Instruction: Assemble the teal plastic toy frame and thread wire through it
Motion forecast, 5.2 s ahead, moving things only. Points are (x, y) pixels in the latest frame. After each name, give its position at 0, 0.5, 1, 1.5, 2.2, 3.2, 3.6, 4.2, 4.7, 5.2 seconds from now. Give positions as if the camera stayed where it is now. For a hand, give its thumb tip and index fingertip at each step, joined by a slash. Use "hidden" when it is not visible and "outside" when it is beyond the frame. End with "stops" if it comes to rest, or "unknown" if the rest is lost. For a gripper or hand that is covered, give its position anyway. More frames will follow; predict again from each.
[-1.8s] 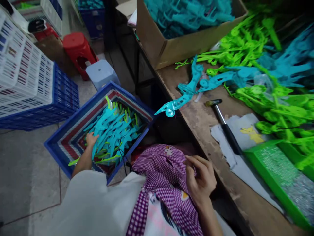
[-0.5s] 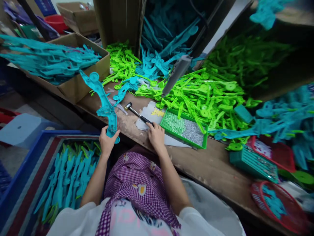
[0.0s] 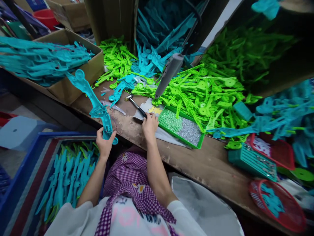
teal plastic bow-shaped toy frame: (99, 109) (90, 124) (90, 123) (134, 110) (197, 119) (202, 117) (199, 116) (195, 114) stops
thin red wire: hidden (113, 137) (112, 138) hidden hidden (192, 156) hidden hidden hidden (191, 157)
clear plastic strip: (115, 108) (113, 110) (129, 115) (142, 78) stops
left hand: (114, 132)/(105, 129) (114, 142)/(102, 140) (111, 141)/(101, 140) (152, 143)/(136, 132) (191, 152)/(184, 131) (192, 147)/(189, 131) (191, 144)/(189, 130) (189, 144)/(188, 129) (190, 144)/(187, 129) (190, 145)/(185, 128)
right hand: (145, 120)/(145, 114) (122, 120)/(121, 113) (142, 117)/(141, 118) (149, 132)/(144, 141) (208, 153)/(201, 146) (255, 148)/(252, 146) (190, 136)/(186, 134) (193, 135)/(192, 126) (194, 142)/(191, 133) (256, 151)/(255, 150)

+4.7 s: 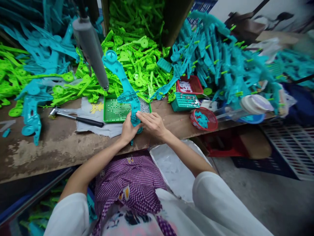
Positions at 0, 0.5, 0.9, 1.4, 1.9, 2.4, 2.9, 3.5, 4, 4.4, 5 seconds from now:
teal plastic bow-shaped toy frame: (128, 96) (129, 96) (129, 97) (128, 97) (127, 96) (137, 107) (154, 130) (158, 141) (140, 155) (126, 143) (129, 144)
thin red wire: hidden (149, 133) (149, 132) hidden hidden hidden (126, 168) (134, 167) (134, 160) (134, 154) (140, 152)
left hand: (142, 122)/(133, 111) (143, 123)/(132, 111) (144, 123)/(133, 111) (143, 123)/(134, 111) (141, 123)/(135, 111) (139, 141)/(136, 123) (116, 180)/(104, 148) (134, 181)/(136, 174) (143, 184)/(143, 176) (133, 162)/(135, 160) (135, 159)/(135, 155)
right hand: (142, 121)/(135, 115) (182, 95)/(181, 95) (181, 99)/(181, 99) (137, 118)/(135, 117) (138, 119)/(133, 117) (147, 127)/(151, 111) (157, 130)/(155, 127) (158, 140)/(160, 136) (148, 152)/(145, 148) (131, 132)/(126, 126) (147, 144)/(148, 148)

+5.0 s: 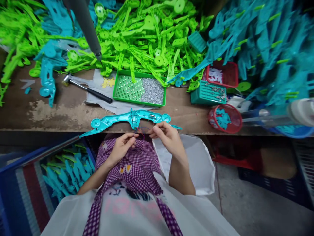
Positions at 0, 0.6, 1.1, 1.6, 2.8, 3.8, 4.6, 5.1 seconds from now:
teal plastic bow-shaped toy frame: (134, 118) (134, 118) (134, 118) (134, 118) (134, 118) (134, 118) (130, 119) (128, 119)
thin red wire: (143, 133) (141, 134) (147, 134) (163, 110) (164, 114) (131, 135) (166, 124) (143, 119)
left hand: (136, 138)/(137, 135) (130, 132)/(131, 126) (125, 145)/(128, 144) (148, 95)/(147, 83) (127, 120)/(121, 115) (124, 140)/(119, 136) (122, 116)/(118, 118) (124, 116)/(122, 118)
right hand: (152, 126)/(152, 131) (134, 144)/(137, 145) (169, 122)/(168, 128) (182, 111)/(176, 119) (199, 116)/(199, 115) (135, 139)/(134, 142) (145, 118)/(144, 121) (145, 120)/(147, 125)

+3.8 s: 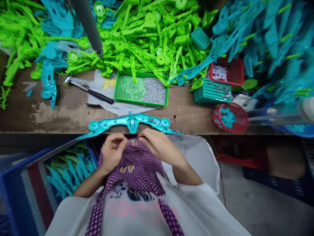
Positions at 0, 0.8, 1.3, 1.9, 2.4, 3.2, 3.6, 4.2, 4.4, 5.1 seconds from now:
thin red wire: (133, 137) (170, 125) (146, 120) (139, 122) (140, 123) hidden hidden hidden hidden (128, 119)
left hand: (126, 142)/(122, 138) (123, 117)/(120, 120) (127, 117)/(123, 119) (126, 118)/(124, 122) (126, 119)/(120, 110) (131, 125)/(120, 109) (131, 125)/(122, 110) (131, 124)/(127, 119) (126, 128)/(127, 130) (125, 120)/(125, 122)
right hand: (138, 141)/(137, 144) (147, 119)/(146, 122) (148, 121)/(149, 126) (142, 122)/(143, 127) (145, 122)/(144, 126) (136, 121)/(139, 123) (138, 123)/(139, 125) (138, 124)/(136, 124) (137, 122)/(135, 123) (137, 118)/(136, 117)

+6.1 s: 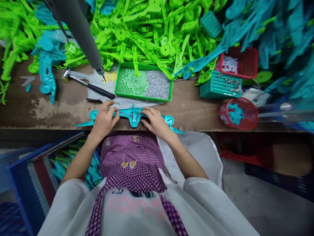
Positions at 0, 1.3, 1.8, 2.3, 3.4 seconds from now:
teal plastic bow-shaped toy frame: (134, 115) (134, 117) (134, 117) (137, 115) (141, 115)
thin red wire: (127, 113) (124, 114) (91, 111) (104, 110) (103, 111)
left hand: (117, 113)/(117, 112) (116, 114)/(116, 116) (67, 110)/(66, 111) (73, 101)/(72, 103) (84, 107)/(78, 106)
right hand: (142, 120)/(139, 114) (141, 122)/(137, 120) (139, 127)/(138, 116) (149, 128)/(152, 125) (144, 122)/(142, 113)

